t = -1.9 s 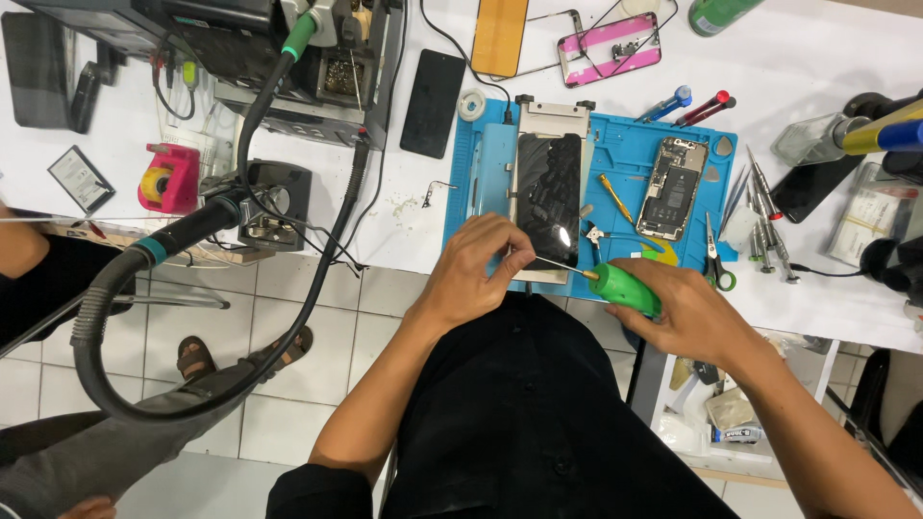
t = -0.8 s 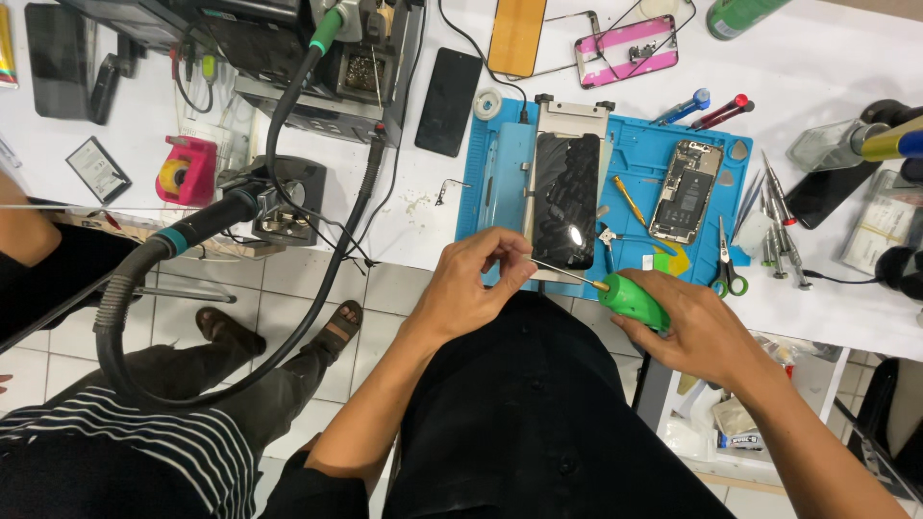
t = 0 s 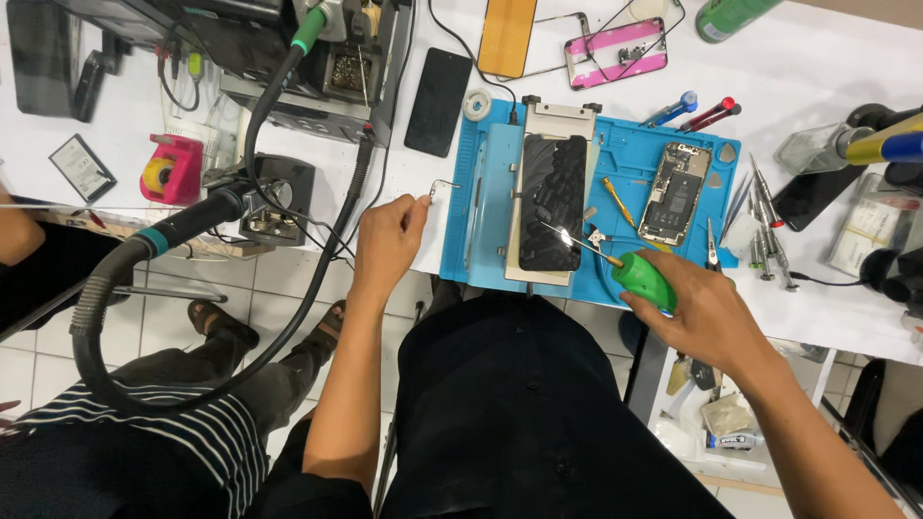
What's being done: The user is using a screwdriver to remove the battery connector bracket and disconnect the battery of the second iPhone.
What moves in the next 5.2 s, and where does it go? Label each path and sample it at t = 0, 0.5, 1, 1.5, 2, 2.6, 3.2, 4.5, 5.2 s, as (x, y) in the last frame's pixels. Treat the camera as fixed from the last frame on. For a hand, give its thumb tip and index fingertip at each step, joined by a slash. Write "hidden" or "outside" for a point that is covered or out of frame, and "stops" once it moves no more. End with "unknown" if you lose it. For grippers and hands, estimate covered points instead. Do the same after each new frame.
green rotary tool with thin metal rod: (643, 280) (645, 255) (630, 291) (627, 296) (623, 297) (626, 295) (635, 285) (631, 295) (628, 277)
left hand: (425, 200)/(402, 233) (404, 218)/(387, 191) (523, 269)/(545, 218) (550, 266)/(541, 203) (548, 263)/(547, 216) (548, 262)/(547, 215) (550, 261)/(548, 215) (439, 215)/(444, 228) (477, 226)/(469, 191)
right hand: (628, 299)/(634, 254) (633, 272)/(640, 234) (621, 306)/(617, 271) (617, 312)/(613, 275) (615, 313)/(611, 278) (617, 310)/(613, 276) (627, 300)/(621, 267) (615, 317)/(620, 268) (624, 297)/(615, 255)

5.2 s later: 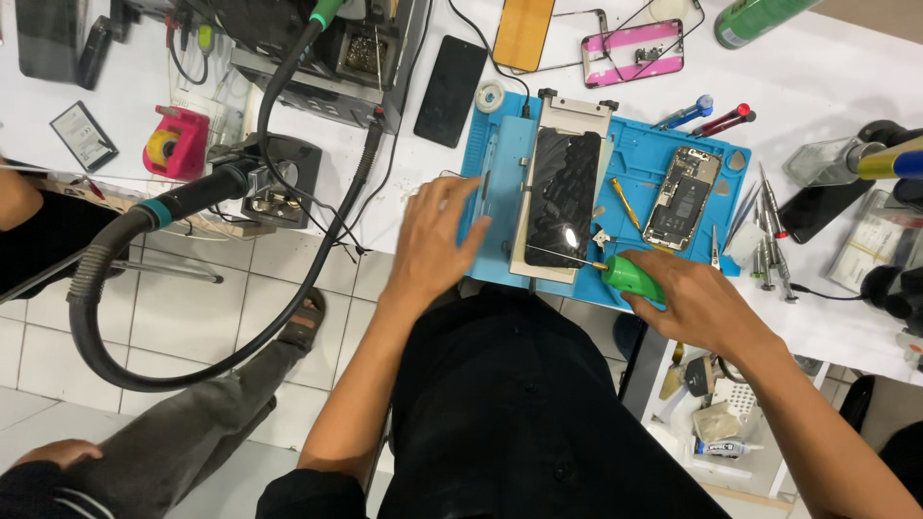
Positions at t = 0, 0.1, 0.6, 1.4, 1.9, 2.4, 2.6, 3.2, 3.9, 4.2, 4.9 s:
green rotary tool with thin metal rod: (633, 278) (633, 277) (630, 274) (631, 267) (634, 260) (637, 263) (640, 268) (627, 306) (622, 301) (640, 281) (629, 269)
left hand: (486, 217)/(480, 181) (527, 241)/(529, 199) (549, 250)/(556, 200) (548, 252)/(557, 199) (548, 252)/(557, 200) (550, 254)/(557, 200) (561, 260)/(557, 204) (536, 240)/(531, 254) (463, 221)/(466, 237) (409, 183)/(406, 201) (533, 235)/(544, 186)
right hand: (629, 298)/(621, 255) (628, 296)/(621, 253) (628, 293)/(620, 252) (625, 284)/(620, 253) (627, 276)/(624, 242) (630, 278)/(626, 242) (631, 284)/(627, 248) (611, 322)/(607, 282) (618, 314)/(622, 276) (629, 300)/(635, 252) (624, 284)/(622, 249)

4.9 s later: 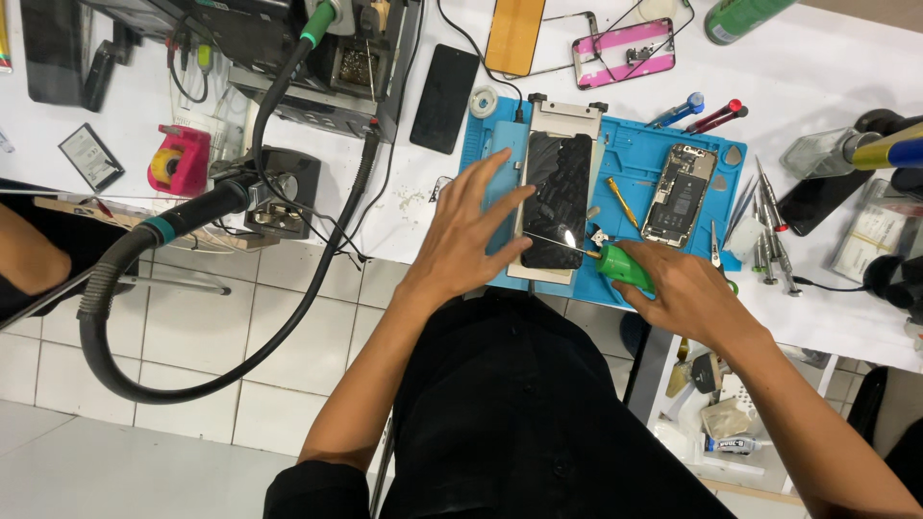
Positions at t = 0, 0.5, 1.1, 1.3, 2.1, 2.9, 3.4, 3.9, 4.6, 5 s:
green rotary tool with thin metal rod: (625, 268) (627, 263) (633, 256) (641, 260) (620, 299) (638, 267) (636, 258) (634, 254) (633, 244) (637, 242)
left hand: (527, 238)/(535, 190) (542, 252)/(552, 196) (543, 253)/(550, 196) (547, 260)/(551, 196) (512, 251)/(509, 263) (407, 194)/(405, 213) (491, 202)/(485, 175) (545, 237)/(545, 176) stops
right hand: (620, 283)/(617, 249) (621, 277)/(618, 243) (628, 276)/(625, 239) (632, 275)/(630, 239) (606, 315)/(607, 276) (627, 287)/(629, 248) (627, 274)/(624, 243) (627, 269)/(624, 236) (625, 258)/(623, 226) (629, 254)/(624, 222)

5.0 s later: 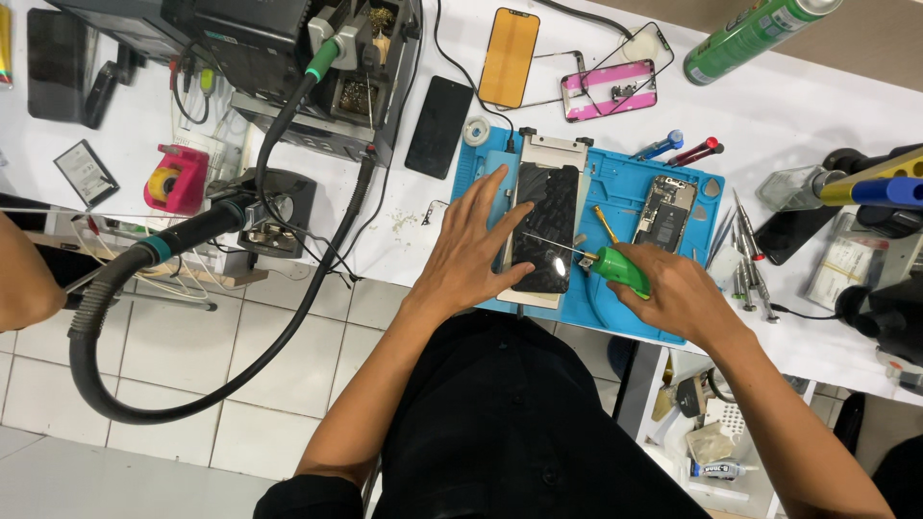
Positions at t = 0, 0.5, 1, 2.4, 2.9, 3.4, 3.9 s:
green rotary tool with thin metal rod: (622, 270) (625, 266) (629, 283) (615, 290) (611, 286) (613, 280) (614, 273)
left hand: (534, 266)/(534, 205) (532, 268)/(533, 206) (542, 276)/(534, 192) (398, 232)/(385, 236) (534, 273)/(547, 206) stops
right hand: (614, 281)/(610, 250) (616, 277)/(612, 247) (614, 297)/(617, 260) (610, 305)/(606, 273) (607, 299)/(601, 266) (607, 293)/(602, 260) (609, 286)/(604, 253)

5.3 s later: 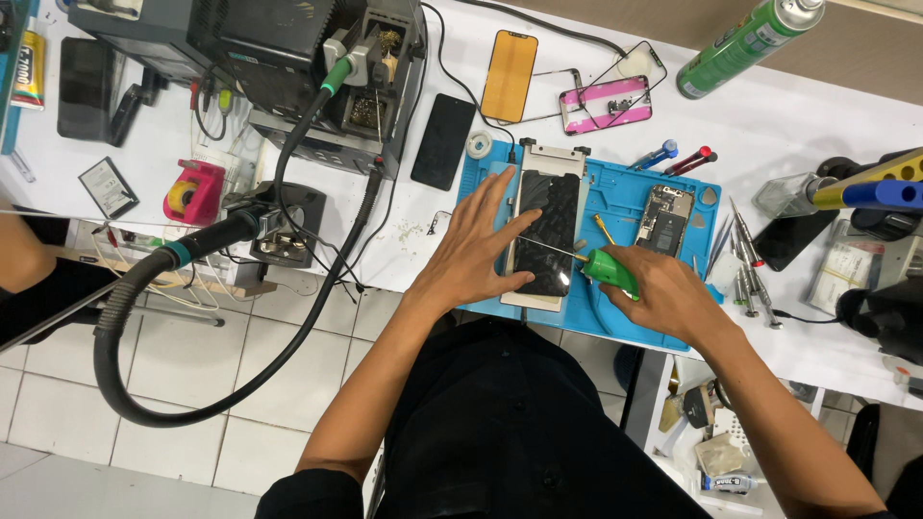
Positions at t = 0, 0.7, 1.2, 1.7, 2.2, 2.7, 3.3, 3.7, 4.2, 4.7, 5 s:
green rotary tool with thin metal rod: (613, 272) (626, 282) (619, 299) (597, 326) (625, 283) (614, 271) (616, 248) (593, 233) (594, 232) (614, 239) (628, 248)
left hand: (532, 277)/(542, 214) (542, 249)/(537, 216) (548, 269)/(546, 256) (501, 272)/(492, 288) (400, 231)/(389, 252) (532, 258)/(534, 200) (515, 206)/(513, 183) (522, 206)/(518, 182) (524, 208)/(520, 184) (519, 211)/(516, 183) (524, 223)/(519, 181)
right hand: (606, 287)/(603, 253) (618, 293)/(614, 259) (608, 316)/(605, 280) (583, 343)/(578, 305) (614, 299)/(618, 260) (609, 285)/(607, 253) (589, 256)/(587, 213) (572, 252)/(581, 200) (572, 252)/(573, 208) (592, 253)/(605, 202) (607, 259)/(612, 215)

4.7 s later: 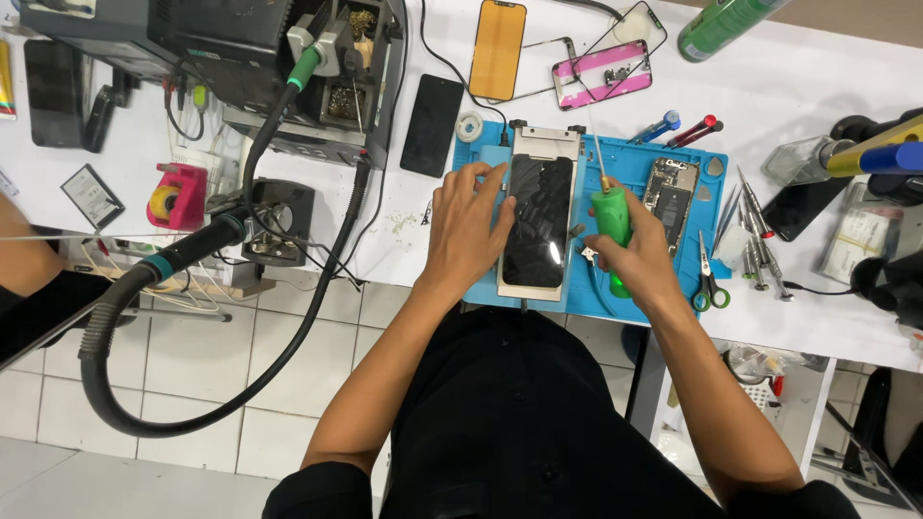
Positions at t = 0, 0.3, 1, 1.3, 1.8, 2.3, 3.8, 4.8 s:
green rotary tool with thin metal rod: (613, 222) (628, 230) (611, 256) (611, 254) (609, 253) (607, 249) (612, 249) (617, 279)
left hand: (510, 199)/(506, 169) (516, 212)/(509, 168) (531, 251)/(535, 184) (527, 250)/(535, 185) (526, 250)/(534, 184) (527, 252)/(536, 186) (528, 254)/(536, 188) (549, 232)/(548, 230)
right hand: (590, 238)/(603, 182) (607, 244)/(610, 196) (604, 273)/(598, 235) (605, 270)/(599, 236) (601, 269)/(595, 236) (602, 265)/(593, 231) (604, 266)/(600, 231) (596, 300)/(596, 258)

